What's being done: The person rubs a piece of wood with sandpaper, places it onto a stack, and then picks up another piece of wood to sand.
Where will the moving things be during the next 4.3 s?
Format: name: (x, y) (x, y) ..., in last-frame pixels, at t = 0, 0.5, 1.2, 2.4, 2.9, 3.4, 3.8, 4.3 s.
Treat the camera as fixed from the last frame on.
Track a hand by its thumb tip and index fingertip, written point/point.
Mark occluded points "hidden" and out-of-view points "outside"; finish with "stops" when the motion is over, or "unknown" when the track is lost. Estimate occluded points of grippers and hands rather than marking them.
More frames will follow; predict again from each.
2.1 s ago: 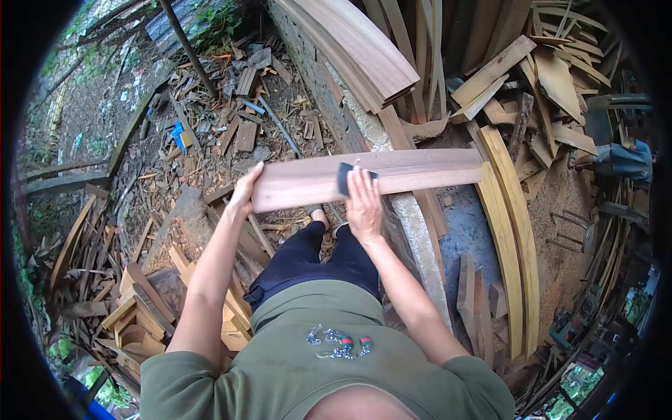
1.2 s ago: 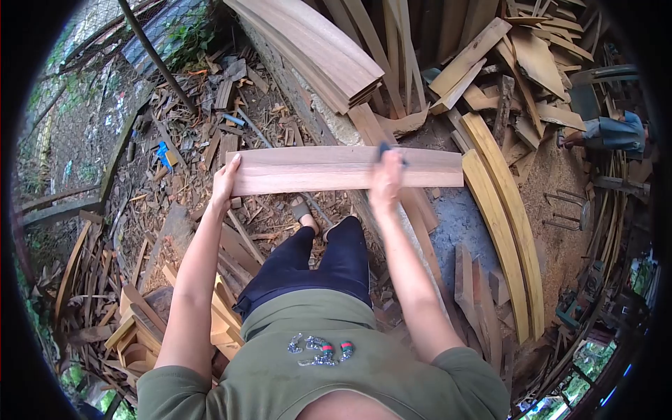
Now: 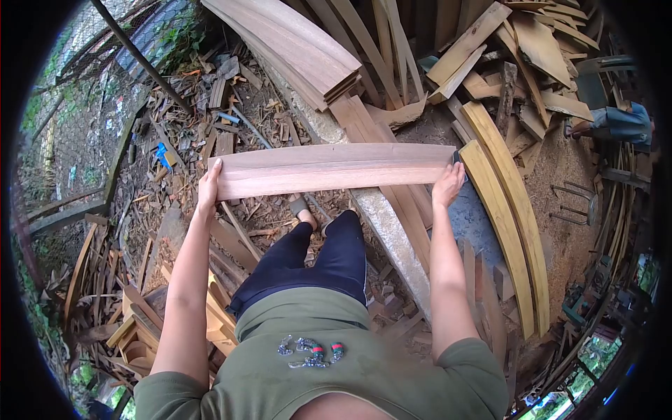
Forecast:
curved wooden plank with a grey stripe: (338, 168) (329, 166) (324, 167) (330, 168) (327, 167) (320, 170) (322, 168) (312, 169)
dark square of sandpaper: (457, 162) (429, 149) (395, 151) (298, 164) (298, 164) (298, 164) (298, 164) (280, 165)
right hand: (449, 169)/(459, 161) (417, 155)/(428, 142) (381, 165)/(391, 146) (182, 370)/(191, 393) (150, 347)/(155, 362) (124, 321)/(124, 325) (242, 209)/(229, 209) (284, 179)/(278, 163)

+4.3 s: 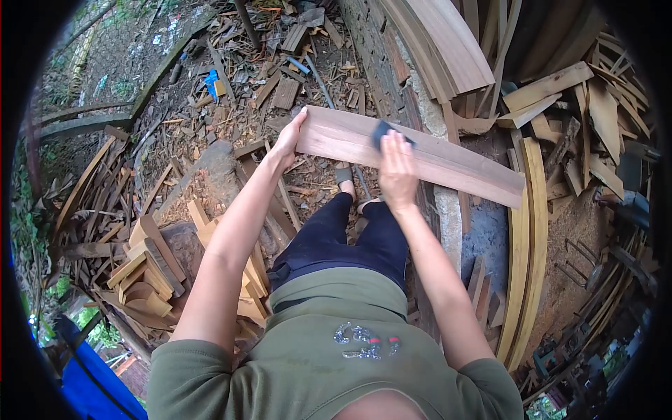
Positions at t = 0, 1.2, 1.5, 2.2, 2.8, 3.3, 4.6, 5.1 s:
curved wooden plank with a grey stripe: (412, 153) (412, 154) (420, 158) stops
dark square of sandpaper: (392, 139) (313, 147) (365, 164) (406, 178) (457, 191) (469, 193) (519, 198) (501, 182)
left hand: (305, 108)/(315, 118) (292, 108)/(316, 124) (312, 118)/(319, 125) stops
right hand: (387, 153)/(387, 135) (318, 166)/(304, 148) (367, 184)/(360, 167) (402, 188)/(397, 174) (444, 195)/(453, 178) (458, 203)/(465, 184) (512, 195)/(518, 191) (490, 191)/(501, 179)

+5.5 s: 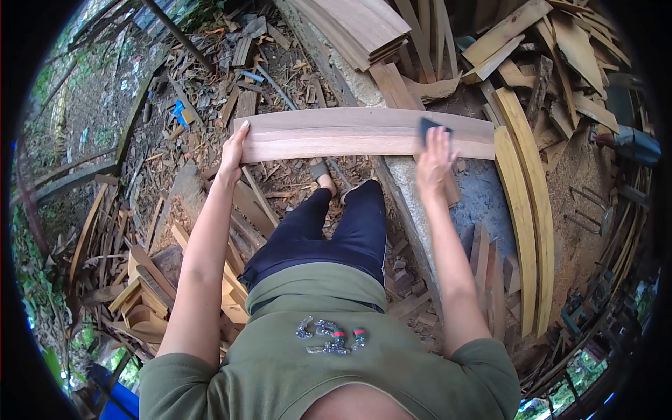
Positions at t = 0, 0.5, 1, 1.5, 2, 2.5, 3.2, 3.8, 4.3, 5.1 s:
curved wooden plank with a grey stripe: (368, 132) (357, 133) (343, 133) (337, 132) (336, 130) (342, 130) (355, 132) (362, 133) (368, 133) (376, 132)
dark square of sandpaper: (435, 133) (359, 140) (292, 143) (253, 148) (285, 135) (399, 121) (273, 132) (340, 153) (446, 145) (483, 152)
left hand: (247, 123)/(254, 129) (248, 124)/(256, 130) (235, 124)/(253, 128) (236, 125)/(255, 128) (236, 122)/(255, 125) (235, 122)/(253, 125) (234, 123)/(255, 127) (235, 123)/(255, 126) stops
right hand: (425, 148)/(432, 128) (366, 155)/(355, 130) (305, 156)/(285, 137) (264, 160)/(247, 145) (294, 145)/(275, 127) (392, 134)/(393, 114) (278, 147)/(264, 129) (346, 167)/(336, 146) (431, 156)/(437, 137) (469, 155)/(478, 143)

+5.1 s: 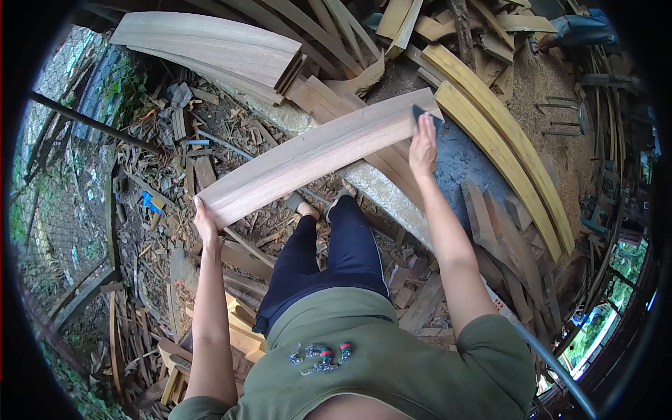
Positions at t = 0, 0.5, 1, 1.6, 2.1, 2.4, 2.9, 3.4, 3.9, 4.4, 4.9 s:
curved wooden plank with a grey stripe: (320, 150) (321, 151) (321, 150) (317, 154) (318, 155) (319, 155) (316, 155) (333, 165) (267, 96) (204, 41) (215, 41)
dark square of sandpaper: (426, 121) (429, 116) (406, 119) (404, 109) (379, 111) (312, 156) (443, 97) (478, 107) (497, 74) (340, 79) (355, 79)
left hand: (196, 198)/(210, 199) (195, 198)/(211, 199) (196, 198)/(212, 200) (196, 199)/(212, 200) (198, 198)/(211, 199) (199, 196)/(213, 196) (201, 196)/(216, 196) (193, 208)/(212, 211) (116, 132)/(135, 127) (120, 19)/(117, 29) outside
right hand: (415, 131)/(418, 114) (418, 124)/(427, 112) (399, 127)/(400, 113) (404, 124)/(399, 105) (377, 128)/(372, 106) (320, 168)/(304, 150) (437, 95)/(440, 89) (466, 110)/(463, 106) (482, 77)/(477, 67) (336, 74)/(333, 79) (351, 86)/(354, 78)

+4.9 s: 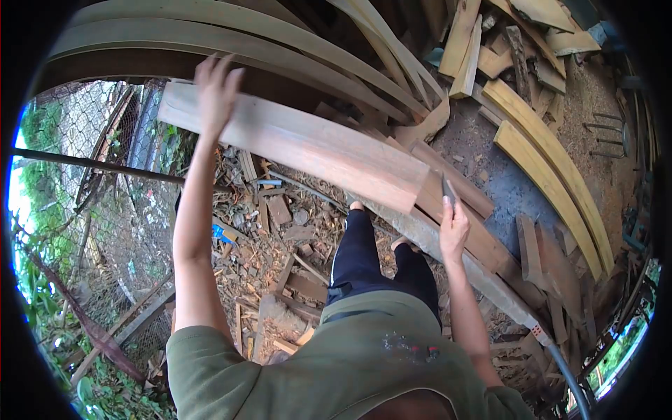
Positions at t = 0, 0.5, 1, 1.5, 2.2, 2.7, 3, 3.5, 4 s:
dark square of sandpaper: (448, 192) (508, 249) (497, 271) (498, 271) (507, 265) (508, 266) (512, 267) (442, 224) (440, 220)
curved wooden plank with a thin red line: (449, 176) (449, 176) (456, 182) (452, 182) (469, 190) (512, 225) (453, 238) (409, 236) (400, 249)
left hand: (240, 70)/(232, 55) (482, 198)/(483, 190) (458, 184)/(459, 175) (452, 184)/(455, 173) (474, 186)/(472, 185) (515, 233)/(510, 217) (451, 260)/(441, 243) (399, 254)/(387, 241) (328, 297)/(302, 297)
right hand: (445, 202)/(447, 188) (507, 257)/(509, 248) (495, 275)/(495, 275) (498, 274)/(497, 275) (505, 267)/(508, 262) (506, 268)/(507, 265) (510, 267)/(514, 258) (441, 234)/(436, 221) (440, 232)/(434, 218)

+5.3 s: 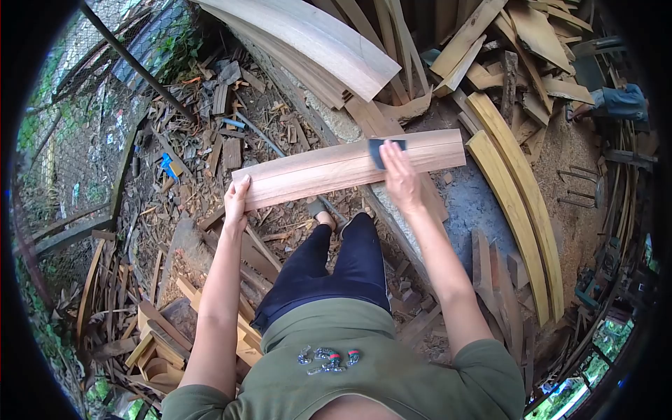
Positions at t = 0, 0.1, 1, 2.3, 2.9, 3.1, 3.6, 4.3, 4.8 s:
dark square of sandpaper: (386, 152) (425, 135) (451, 143) (422, 163) (401, 172) (366, 182) (346, 178) (389, 153) (357, 159)
curved wooden plank with a thin red line: (350, 166) (351, 165) (351, 164) (351, 166) (348, 166) (347, 168) (343, 170) (344, 171) (335, 173)
left hand: (247, 177)/(249, 175) (246, 177)/(248, 175) (244, 177)/(246, 175) (247, 180)/(249, 177) (249, 182)/(251, 180) (250, 185)/(251, 183) (250, 186)/(254, 186) (239, 190)/(256, 189) (234, 192)/(254, 189)
right hand: (390, 162)/(384, 147) (417, 149)/(413, 133) (445, 154)/(449, 137) (417, 178)/(421, 159) (404, 189)/(398, 166) (369, 198)/(362, 175) (351, 193)/(342, 172) (391, 170)/(390, 151) (362, 175)/(352, 153)

